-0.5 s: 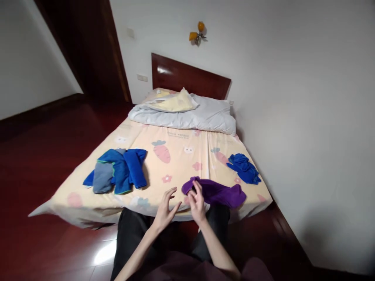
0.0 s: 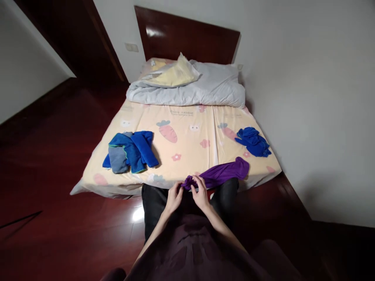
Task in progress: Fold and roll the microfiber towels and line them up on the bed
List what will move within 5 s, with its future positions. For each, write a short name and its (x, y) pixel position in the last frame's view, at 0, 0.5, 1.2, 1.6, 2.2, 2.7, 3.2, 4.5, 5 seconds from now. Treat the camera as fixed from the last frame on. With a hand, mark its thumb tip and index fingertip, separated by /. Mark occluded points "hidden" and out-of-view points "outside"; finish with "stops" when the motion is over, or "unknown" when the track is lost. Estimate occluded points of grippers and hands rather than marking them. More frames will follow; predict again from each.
purple microfiber towel: (218, 174) (215, 176) (215, 176) (214, 177) (180, 182) (183, 165) (195, 145) (197, 122) (202, 146)
left hand: (183, 186)/(185, 184) (178, 187)/(179, 189) (180, 181)/(182, 181) (171, 182)/(173, 182) (126, 177)/(127, 175) (113, 138)/(115, 140) (122, 120)/(126, 126) (147, 110)/(146, 114) (164, 160)/(166, 161)
right hand: (193, 186)/(191, 175) (199, 191)/(193, 189) (190, 198)/(187, 196) (195, 182)/(187, 179) (224, 178)/(221, 176) (252, 155)/(249, 155) (273, 142)/(270, 141) (264, 124)/(262, 121) (244, 159)/(241, 158)

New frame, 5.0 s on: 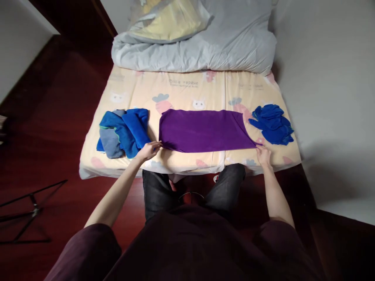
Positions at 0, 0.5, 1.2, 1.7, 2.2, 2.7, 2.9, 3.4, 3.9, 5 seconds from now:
purple microfiber towel: (205, 130) (205, 132) (206, 137) (206, 136) (201, 136) (201, 136) (202, 136) (198, 139) (200, 136) (207, 136)
left hand: (160, 147)/(163, 147) (159, 155)/(165, 154) (158, 160)/(161, 161) (181, 143)/(183, 135) (181, 145)/(182, 136) (180, 145)/(182, 136) (181, 145)/(182, 135) (181, 145)/(182, 135) (181, 144)/(182, 135) (161, 109)/(160, 111)
right hand: (257, 148)/(254, 146) (256, 158)/(253, 157) (252, 164)/(250, 159) (187, 141)/(186, 131) (216, 139)/(214, 133) (242, 141)/(242, 135) (248, 135)/(246, 132) (242, 119)/(244, 120) (232, 127)/(232, 121) (222, 137)/(224, 130)

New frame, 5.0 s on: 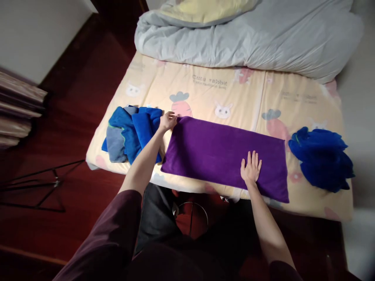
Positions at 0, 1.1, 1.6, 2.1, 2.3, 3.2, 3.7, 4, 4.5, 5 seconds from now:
left hand: (177, 113)/(175, 114) (188, 126)/(185, 117) (191, 127)/(186, 118) (182, 151)/(178, 139) (181, 159)/(179, 146) (212, 193)/(216, 185) (217, 190)/(220, 187) (216, 190)/(220, 187) (218, 164)/(222, 165) (229, 135)/(232, 134)
right hand: (244, 161)/(249, 152) (243, 156)/(247, 148) (270, 145)/(277, 139) (277, 177)/(283, 168) (276, 181)/(283, 172) (223, 199)/(222, 192) (220, 192)/(220, 190) (221, 188)/(222, 189) (221, 184)/(219, 186) (215, 183)/(215, 178)

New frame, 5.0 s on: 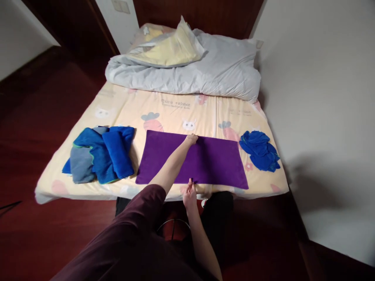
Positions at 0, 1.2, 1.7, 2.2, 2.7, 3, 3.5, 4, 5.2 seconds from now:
purple microfiber towel: (193, 159) (194, 161) (196, 165) (214, 135) (214, 136) (196, 170) (177, 174) (176, 124) (176, 167)
left hand: (195, 142)/(197, 141) (196, 131)/(199, 129) (194, 115)/(196, 114) (169, 67)/(164, 60) outside (9, 90)/(52, 65) (110, 119)/(109, 112) (128, 122)/(129, 118) (140, 187)/(141, 185)
right hand: (187, 182)/(188, 179) (186, 187)/(185, 182) (221, 192)/(216, 190) unknown

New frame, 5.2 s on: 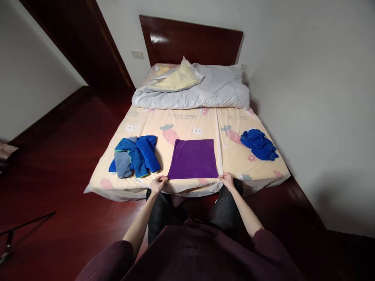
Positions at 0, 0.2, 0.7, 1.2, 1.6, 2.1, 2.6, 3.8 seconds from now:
left hand: (167, 178)/(167, 178) (167, 182)/(166, 181) (174, 161)/(174, 157) (185, 149)/(184, 143) (182, 145)/(180, 140) (184, 158)/(182, 151) (187, 172)/(187, 163) (169, 182)/(175, 177)
right hand: (216, 176)/(223, 178) (216, 178)/(223, 180) (214, 173)/(219, 172) (195, 150)/(195, 144) (206, 145)/(208, 141) (207, 159)/(209, 153) (200, 174)/(200, 165) (218, 180)/(212, 173)

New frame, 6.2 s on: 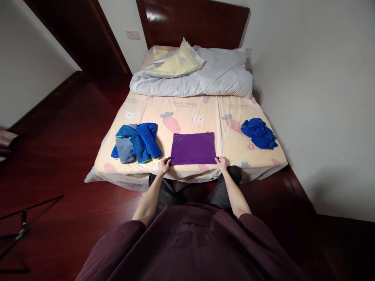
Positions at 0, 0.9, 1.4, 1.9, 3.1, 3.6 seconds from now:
left hand: (170, 160)/(170, 162) (172, 160)/(168, 160) (172, 161)/(169, 159) (179, 167)/(180, 159) (172, 168)/(179, 165) (172, 166)/(174, 162)
right hand: (213, 156)/(216, 158) (214, 159)/(216, 160) (214, 158)/(217, 158) (210, 165)/(208, 160) (213, 166)/(210, 164) (214, 164)/(212, 161)

